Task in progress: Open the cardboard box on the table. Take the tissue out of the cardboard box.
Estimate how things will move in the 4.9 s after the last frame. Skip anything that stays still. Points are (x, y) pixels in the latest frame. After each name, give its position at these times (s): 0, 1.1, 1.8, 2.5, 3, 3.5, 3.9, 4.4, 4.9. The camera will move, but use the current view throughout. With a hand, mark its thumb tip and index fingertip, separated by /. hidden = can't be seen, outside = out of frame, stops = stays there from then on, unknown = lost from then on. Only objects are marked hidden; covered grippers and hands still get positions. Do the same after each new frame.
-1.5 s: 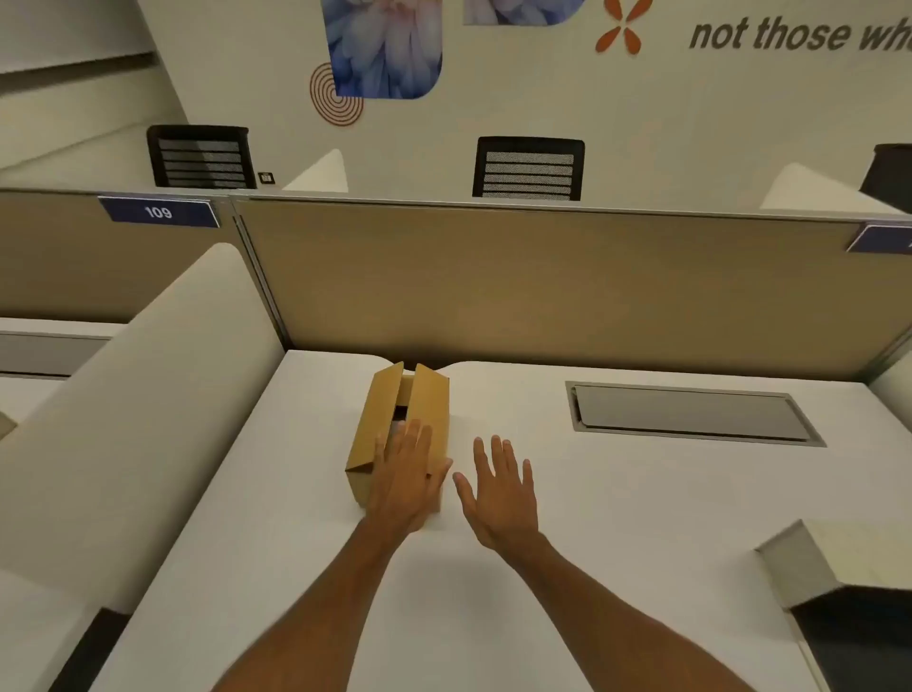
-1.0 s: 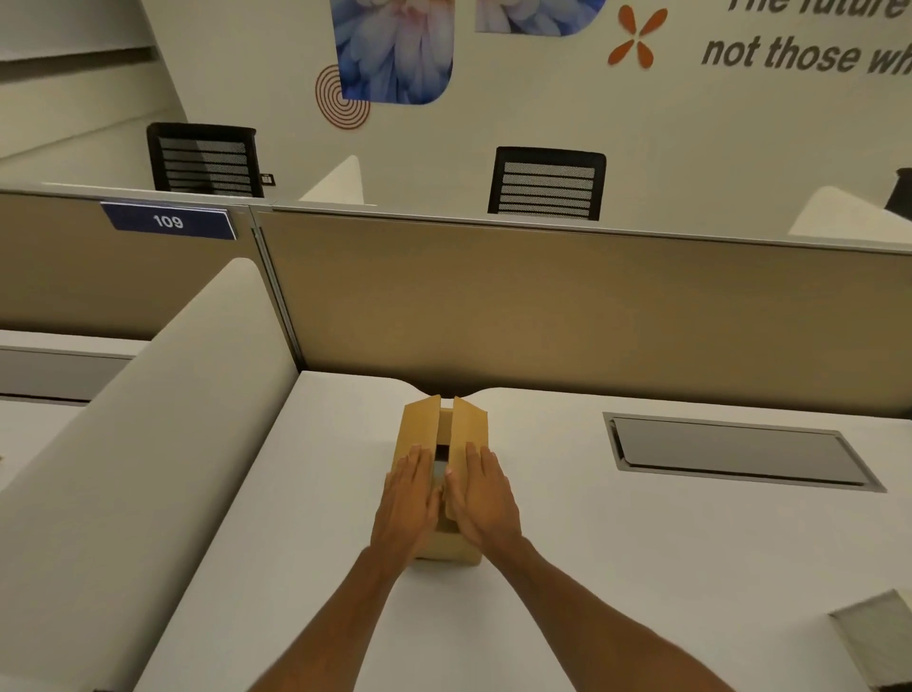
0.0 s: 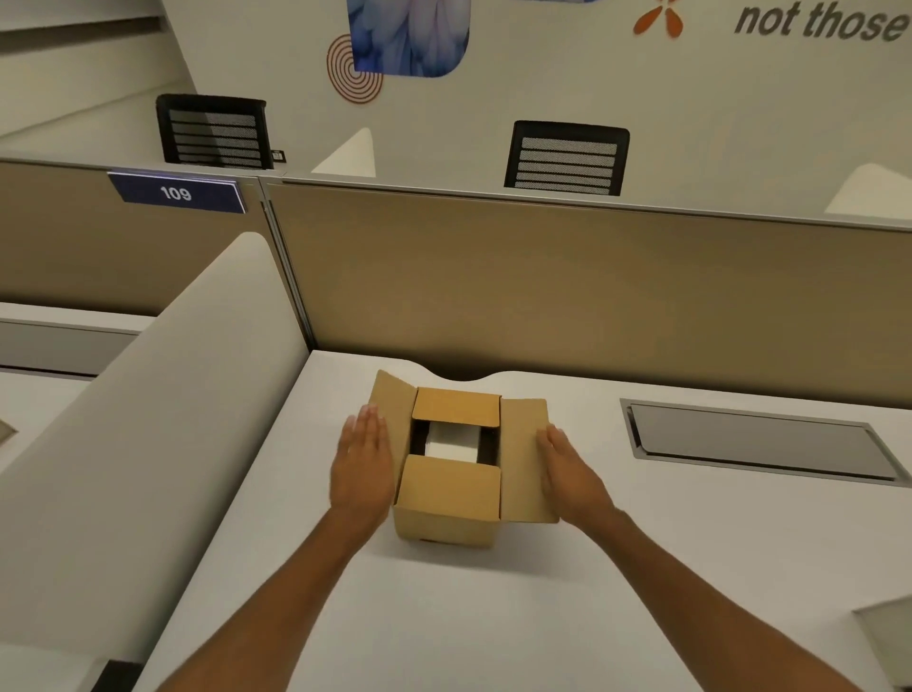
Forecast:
stack of white tissues: (452, 444) (452, 444) (452, 444) (434, 455) (432, 456) (430, 457) stops
left hand: (396, 452)/(383, 410) (447, 536)/(399, 469) (439, 556)/(394, 485) (441, 558)/(392, 483) (441, 568)/(393, 501) (443, 562)/(395, 498) (448, 565)/(396, 503) stops
right hand: (527, 440)/(530, 425) (469, 382)/(488, 355) (470, 421)/(469, 385) (435, 457)/(472, 452) (430, 465)/(454, 461) (422, 470)/(447, 468) (419, 470)/(440, 472) (416, 469)/(433, 465) (415, 463)/(428, 463)

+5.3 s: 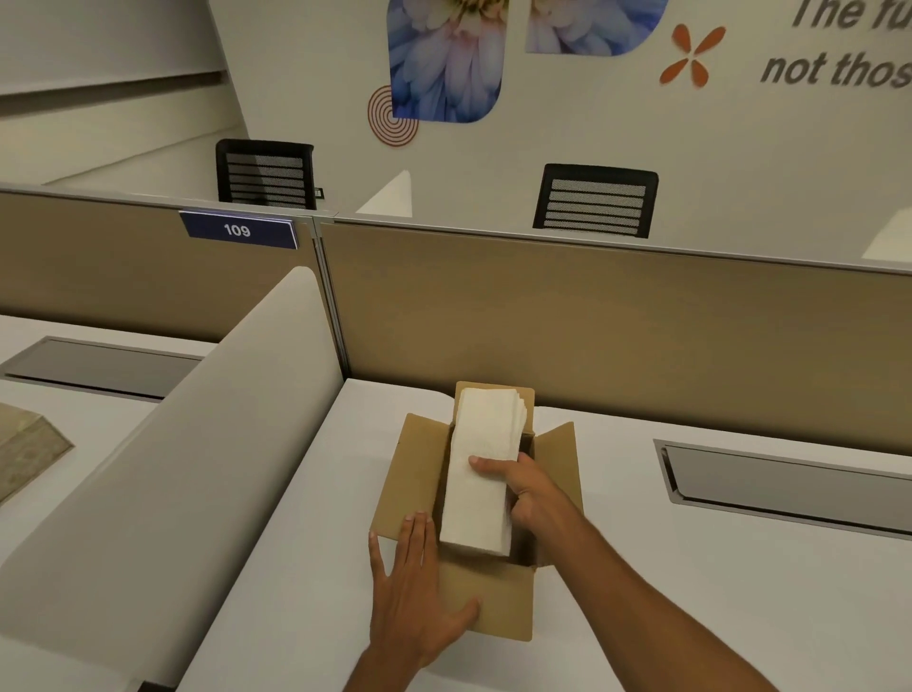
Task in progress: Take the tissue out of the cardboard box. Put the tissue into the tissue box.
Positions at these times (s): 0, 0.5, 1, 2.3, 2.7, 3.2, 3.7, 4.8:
brown cardboard box: (482, 511) (478, 486) stops
stack of white tissues: (483, 471) (635, 510) outside outside outside outside outside outside
left hand: (489, 608)/(434, 537) (493, 553)/(465, 515) (741, 633)/(758, 664) outside outside outside outside outside
right hand: (466, 460)/(486, 455) (615, 492)/(618, 486) (875, 641)/(833, 624) outside outside outside outside outside

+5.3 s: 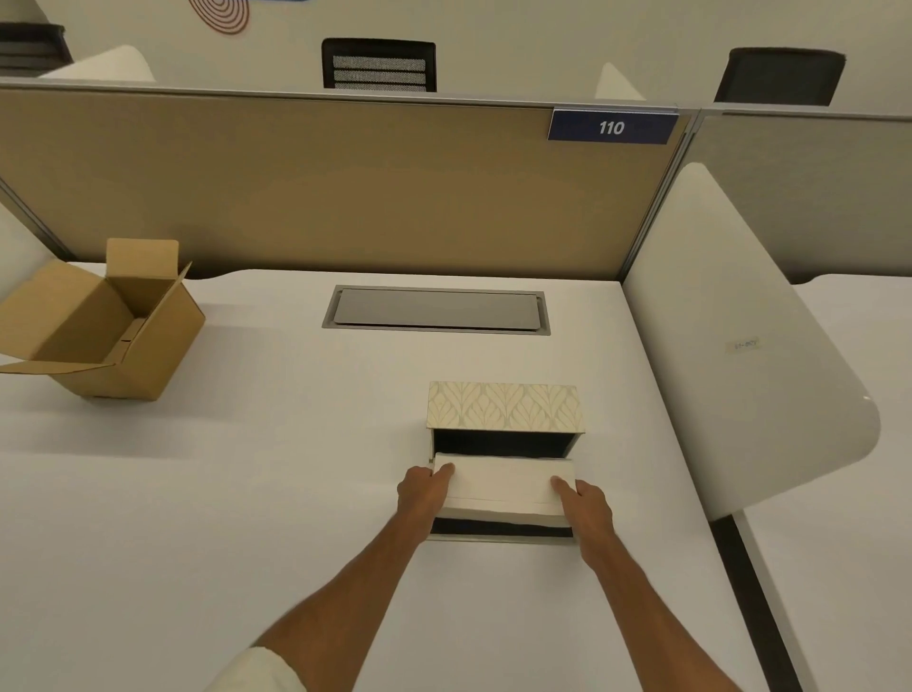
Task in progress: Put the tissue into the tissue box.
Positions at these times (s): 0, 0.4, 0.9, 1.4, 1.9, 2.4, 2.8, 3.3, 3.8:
cream patterned tissue box: (503, 442) (503, 442) (503, 442) (503, 442) (504, 441) (508, 456) (508, 473) (505, 489) (506, 492)
left hand: (447, 465)/(431, 477) (436, 469)/(429, 478) (436, 472)/(427, 480) (436, 467)/(426, 480) (430, 417)/(427, 409) (416, 444)/(431, 455) (423, 459)/(432, 487) (419, 496)/(423, 527) (412, 497)/(425, 536)
right hand: (556, 477)/(562, 485) (560, 475)/(562, 485) (566, 479)/(570, 486) (578, 466)/(575, 481) (592, 413)/(580, 415) (591, 441)/(586, 446) (589, 466)/(586, 493) (585, 500)/(580, 527) (592, 506)/(587, 533)

